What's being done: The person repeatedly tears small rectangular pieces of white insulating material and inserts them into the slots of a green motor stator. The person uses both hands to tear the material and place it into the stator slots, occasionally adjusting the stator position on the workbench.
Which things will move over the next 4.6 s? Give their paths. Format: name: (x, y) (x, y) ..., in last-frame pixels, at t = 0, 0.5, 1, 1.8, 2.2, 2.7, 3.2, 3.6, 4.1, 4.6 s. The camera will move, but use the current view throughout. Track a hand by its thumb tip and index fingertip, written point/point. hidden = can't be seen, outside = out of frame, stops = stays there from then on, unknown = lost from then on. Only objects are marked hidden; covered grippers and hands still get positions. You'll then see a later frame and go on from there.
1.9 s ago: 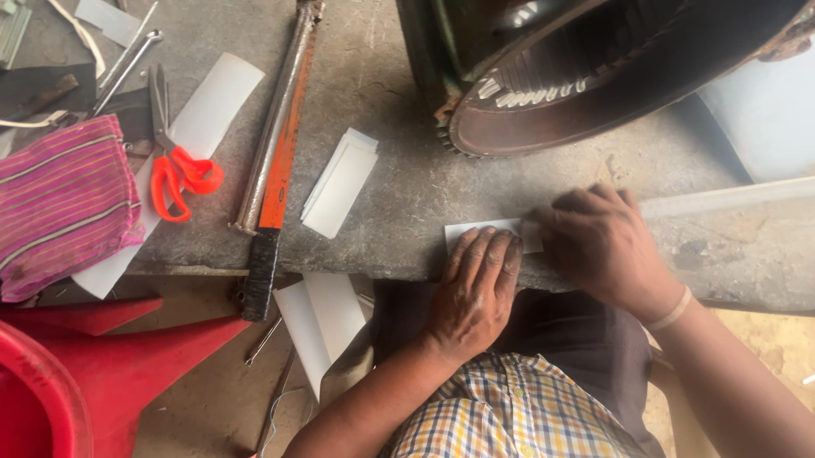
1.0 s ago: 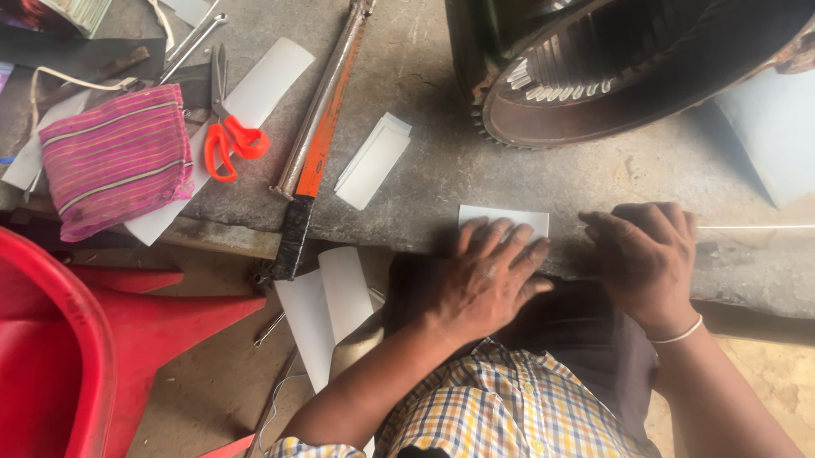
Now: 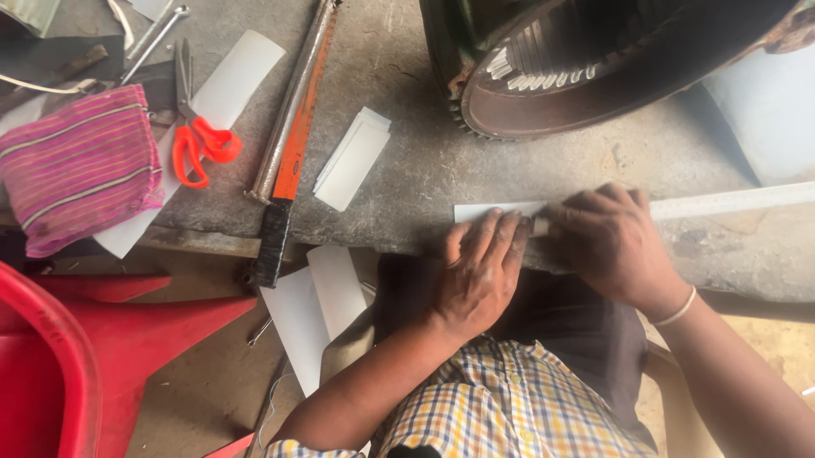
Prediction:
long steel ruler: (726, 201) (697, 214) stops
small white insulating paper piece: (499, 214) (515, 351) (520, 294) (505, 104) hidden hidden hidden (497, 90) hidden hidden
left hand: (514, 256)/(519, 219) (520, 316)/(517, 310) (502, 314)/(500, 272) (455, 273)/(439, 237) (450, 273)/(438, 238) (449, 266)/(435, 238) (445, 260)/(430, 239) (441, 259)/(427, 239) (439, 260)/(425, 239) (373, 213)/(344, 175)
right hand: (556, 240)/(544, 210) (538, 314)/(527, 297) (499, 336)/(502, 289) (507, 85)/(514, 94) (497, 74)/(508, 87) (492, 91)/(513, 87) (493, 92)/(502, 105) (494, 102)/(509, 91) (510, 88)/(529, 63) (510, 86)/(529, 76)

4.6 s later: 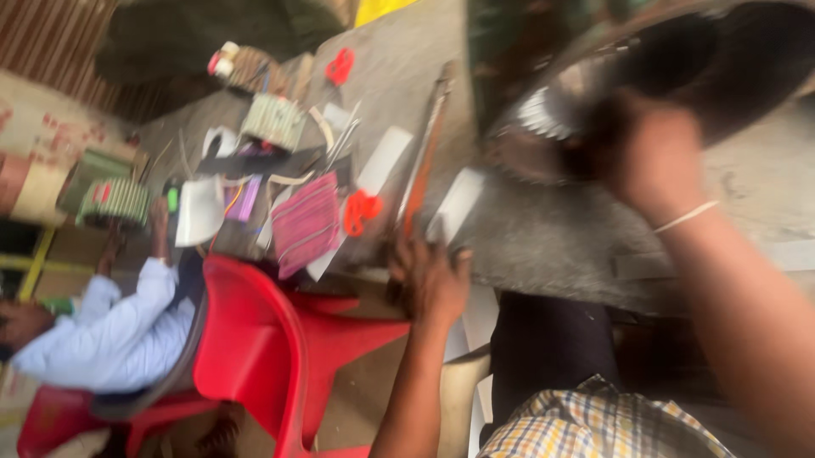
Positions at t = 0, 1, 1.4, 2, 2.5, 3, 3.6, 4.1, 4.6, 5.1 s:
small white insulating paper piece: (456, 206) (598, 407) (603, 414) (606, 408) (592, 407) (583, 392) (581, 388) (591, 340) (595, 409) (600, 416)
left hand: (470, 257)/(446, 227) (575, 362)/(574, 348) (580, 374)/(579, 360) (584, 374)/(581, 362) (576, 372)/(581, 371) (570, 354)/(577, 357) (577, 364)/(576, 366) (551, 321)/(553, 315) (568, 364)/(572, 349) (587, 375)/(588, 358)
right hand: (585, 137)/(606, 124) (601, 371)/(595, 357) (608, 378)/(604, 359) (606, 369)/(606, 365) (605, 375)/(596, 381) (608, 369)/(596, 368) (597, 390)/(598, 385) (612, 365)/(618, 332) (599, 383)/(600, 364) (612, 391)/(605, 383)

